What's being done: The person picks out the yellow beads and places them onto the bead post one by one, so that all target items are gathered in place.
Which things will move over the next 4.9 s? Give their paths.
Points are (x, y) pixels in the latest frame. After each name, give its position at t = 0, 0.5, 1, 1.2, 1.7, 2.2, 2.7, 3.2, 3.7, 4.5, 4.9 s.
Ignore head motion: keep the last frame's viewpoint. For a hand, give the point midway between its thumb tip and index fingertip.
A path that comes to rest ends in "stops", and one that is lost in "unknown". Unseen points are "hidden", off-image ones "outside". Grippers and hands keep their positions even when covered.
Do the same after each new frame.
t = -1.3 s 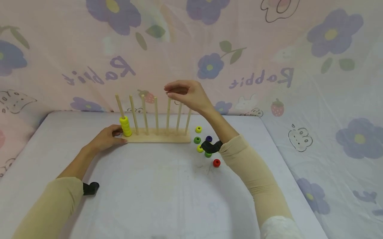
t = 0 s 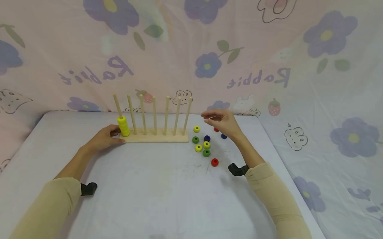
yellow bead: (206, 145) (206, 145) (206, 145) (206, 145) (207, 144) (206, 145) (206, 145) (207, 142) (207, 134) (205, 118) (203, 108)
right hand: (206, 119) (208, 131) (211, 140) (211, 143) (210, 144) (208, 145) (207, 145) (208, 143) (209, 135) (207, 118) (204, 108)

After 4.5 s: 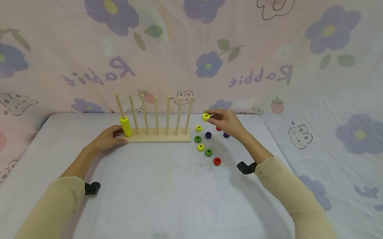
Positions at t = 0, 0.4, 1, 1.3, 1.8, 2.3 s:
yellow bead: (206, 117) (203, 107) (199, 96) (194, 92) (181, 87) (166, 85)
right hand: (208, 117) (205, 107) (201, 96) (195, 92) (181, 87) (166, 85)

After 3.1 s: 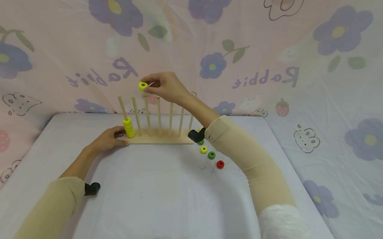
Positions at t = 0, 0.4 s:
yellow bead: (143, 86) (131, 87)
right hand: (142, 85) (130, 86)

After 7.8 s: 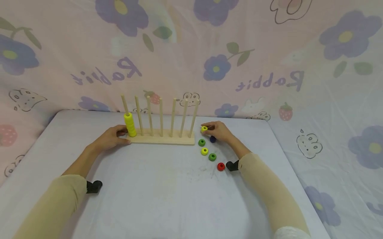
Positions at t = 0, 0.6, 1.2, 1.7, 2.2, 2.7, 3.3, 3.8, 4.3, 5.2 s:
yellow bead: (204, 129) (208, 120) (210, 112) (209, 105) (205, 98) (200, 91) (187, 90) (176, 89) (164, 87) (136, 87)
right hand: (204, 130) (208, 120) (209, 112) (209, 105) (205, 98) (199, 91) (186, 90) (174, 89) (161, 87) (135, 88)

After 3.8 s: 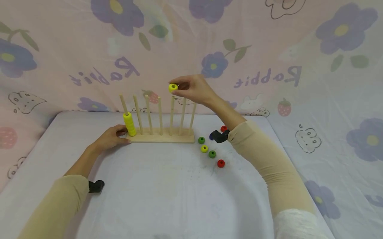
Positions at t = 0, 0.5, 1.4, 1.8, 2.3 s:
yellow bead: (173, 88) (160, 86) (134, 87) (127, 89) (120, 91)
right hand: (172, 88) (159, 86) (133, 88) (126, 89) (120, 91)

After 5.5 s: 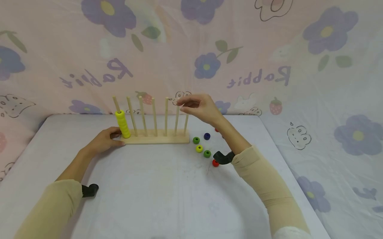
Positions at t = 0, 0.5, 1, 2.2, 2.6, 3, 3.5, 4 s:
yellow bead: (199, 149) (199, 149) (199, 149) (199, 149) (199, 150) (198, 150) (197, 144) (196, 134)
right hand: (180, 106) (190, 120) (197, 132) (201, 149) (200, 150) (199, 150) (199, 144) (197, 135)

